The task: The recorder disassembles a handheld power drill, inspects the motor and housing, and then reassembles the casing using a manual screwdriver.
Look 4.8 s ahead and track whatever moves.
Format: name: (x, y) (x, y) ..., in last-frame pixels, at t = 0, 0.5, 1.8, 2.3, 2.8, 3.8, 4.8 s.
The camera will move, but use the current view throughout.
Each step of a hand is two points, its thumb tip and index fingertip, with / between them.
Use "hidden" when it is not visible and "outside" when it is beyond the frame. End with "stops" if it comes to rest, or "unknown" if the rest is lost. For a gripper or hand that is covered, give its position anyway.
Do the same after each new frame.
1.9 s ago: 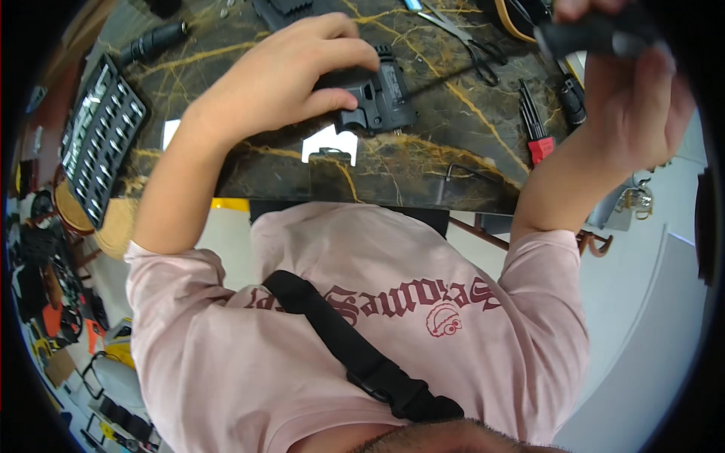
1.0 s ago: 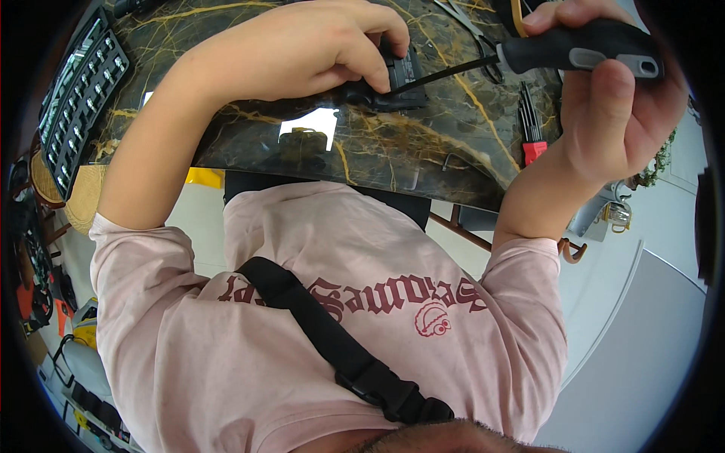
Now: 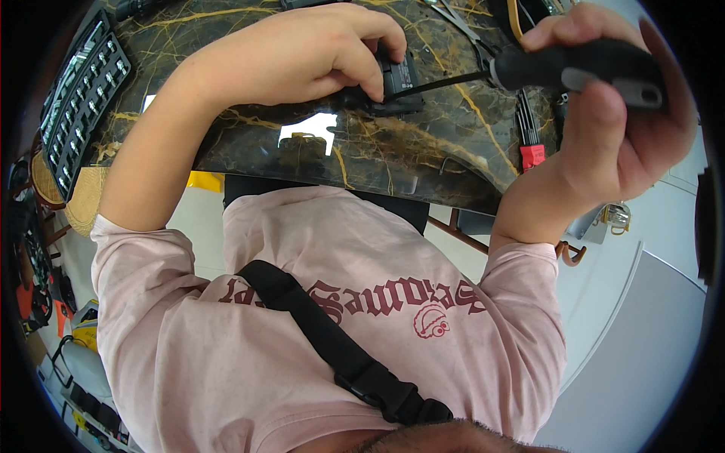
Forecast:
black cordless drill body: (368, 83) (370, 85) (359, 70) (365, 74) stops
black and grey handled screwdriver: (512, 68) (512, 66) (495, 55) (508, 84) (518, 102) (518, 75) (510, 20)
left hand: (351, 88)/(379, 89) (353, 88)/(378, 93) (350, 76)/(366, 71) (349, 76)/(363, 77) (346, 73)/(362, 74) (347, 74)/(367, 75) (339, 80)/(373, 77)

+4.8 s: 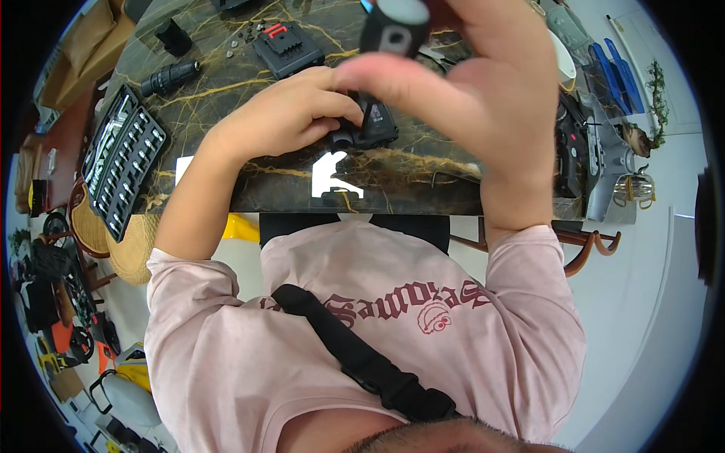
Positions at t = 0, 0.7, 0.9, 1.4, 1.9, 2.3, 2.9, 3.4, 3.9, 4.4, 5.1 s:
black and grey handled screwdriver: (382, 54) (384, 93) (392, 78) (390, 88) (501, 92) (490, 102) (482, 97) (477, 100) (459, 83) (455, 96) (445, 94)
left hand: (328, 129)/(352, 121) (330, 124)/(354, 120) (331, 123)/(355, 119) (332, 121)/(354, 116) (357, 177)/(387, 113) (361, 186)/(397, 122) (360, 184)/(395, 121) (365, 183)/(392, 111) (363, 174)/(387, 111) (366, 179)/(394, 116) (359, 175)/(396, 115)
right hand: (361, 60)/outside (345, 70)/outside (379, 101)/outside (366, 108)/(355, 17) (565, 73)/(596, 10) (516, 73)/(574, 23) (512, 61)/(564, 16) (448, 99)/outside (476, 62)/(465, 9) (460, 97)/(486, 15) (466, 109)/(468, 21)

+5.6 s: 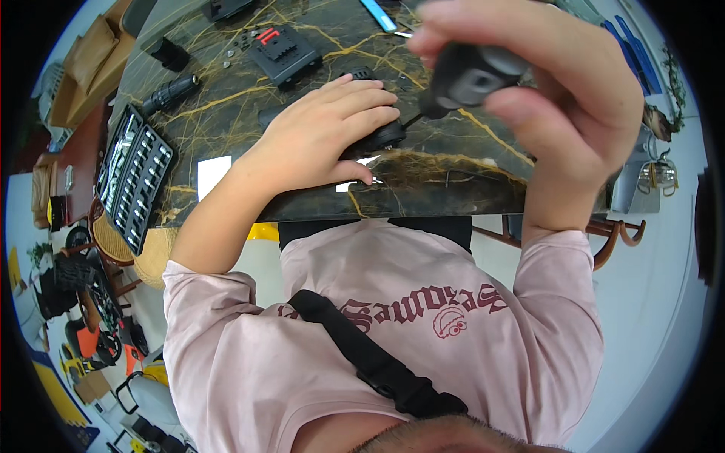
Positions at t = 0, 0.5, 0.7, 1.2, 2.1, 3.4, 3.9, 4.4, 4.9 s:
black cordless drill body: (349, 116) (348, 119) (349, 118) (341, 118) (343, 115) (347, 117) (344, 118) (353, 133) (366, 153)
black and grey handled screwdriver: (437, 101) (433, 98) (419, 86) (429, 88) (419, 89) (434, 93) (444, 79) (490, 20) (443, 50)
left hand: (365, 174)/(396, 110) (365, 176)/(396, 110) (341, 135)/(354, 100) (304, 106)/(301, 101) (303, 107)/(300, 103) (318, 103)/(318, 98) (321, 104)/(322, 97) (322, 153)/(335, 112) (325, 175)/(350, 131)
right hand: (481, 88)/(463, 29) (449, 115)/(472, 7) (451, 59)/outside (450, 81)/outside (392, 54)/outside (492, 78)/(472, 2) (489, 52)/outside (609, 39)/outside outside

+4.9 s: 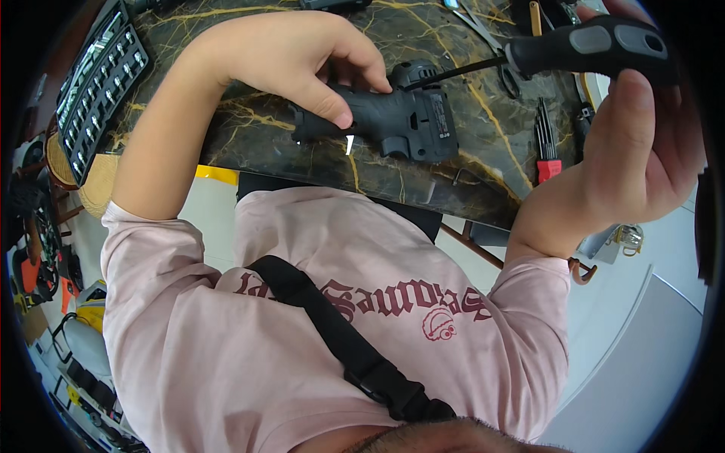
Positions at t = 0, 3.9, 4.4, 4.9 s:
black cordless drill body: (391, 117) (427, 53) outside outside
black and grey handled screwdriver: (526, 55) (600, 113) (567, 92) (589, 103)
left hand: (337, 127)/(378, 87) (380, 56)/(392, 23) outside outside

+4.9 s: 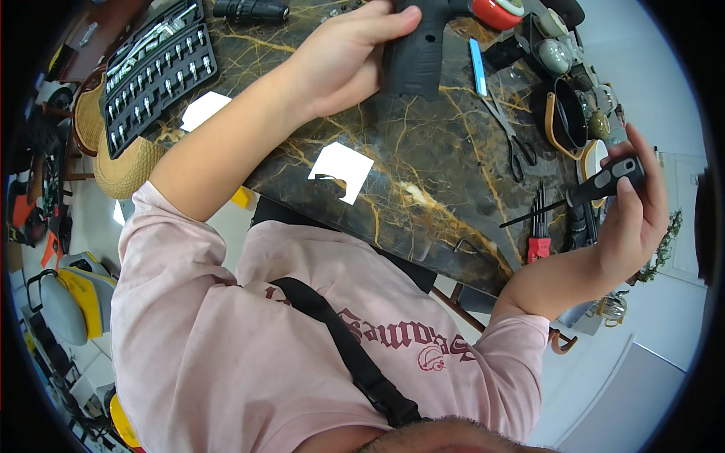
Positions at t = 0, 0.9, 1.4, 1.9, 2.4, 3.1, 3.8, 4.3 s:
black cordless drill body: (421, 28) (368, 13) outside outside (398, 3) outside outside outside
black and grey handled screwdriver: (578, 196) (565, 193) (535, 178) (501, 190) (489, 194) (497, 193) stops
left hand: (413, 9)/(426, 12) outside outside outside outside outside/(430, 6) outside/(432, 17) (377, 33)/(433, 2)
right hand: (624, 181)/(628, 127) (607, 168)/(606, 121) (544, 125)/(544, 128) (516, 149)/(517, 150) (501, 156)/(505, 158) (513, 157)/(516, 159) stops

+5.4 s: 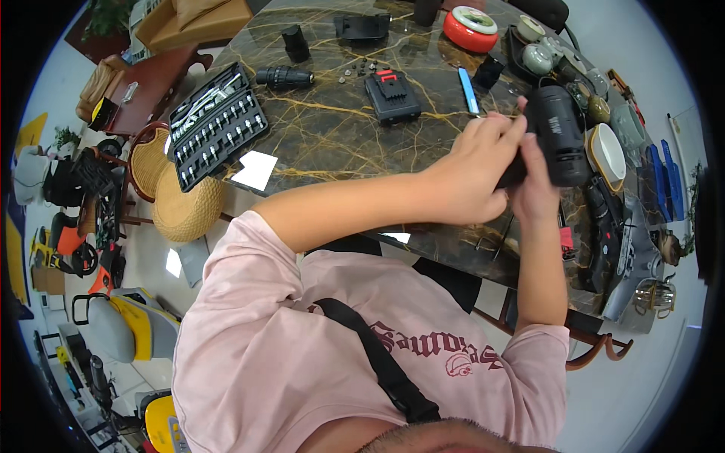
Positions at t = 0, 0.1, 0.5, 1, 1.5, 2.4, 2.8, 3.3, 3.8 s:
black cordless drill body: (546, 140) (550, 140) (579, 153) (580, 159) (579, 149) (573, 152) (585, 157) (583, 164) (587, 156)
black stick-shaped drill battery: (296, 43) (296, 43) (296, 43) (293, 43) (490, 101) (507, 154) (507, 143) (504, 139) (510, 147)
left hand: (502, 190)/(522, 119) (494, 195)/(526, 138) (271, 62)/(277, 39) (301, 40)/(279, 37) (465, 110)/(472, 77) (490, 172)/(502, 123) (474, 116)/(515, 136) (470, 110)/(510, 140) (475, 105)/(503, 150)
right hand: (522, 134)/(523, 106) (541, 139)/(531, 107) (572, 152)/(562, 120) (571, 155)/(560, 109) (594, 151)/(582, 114) (582, 143)/(575, 113) (602, 153)/(595, 119) (607, 159)/(600, 122) (604, 152)/(596, 119)

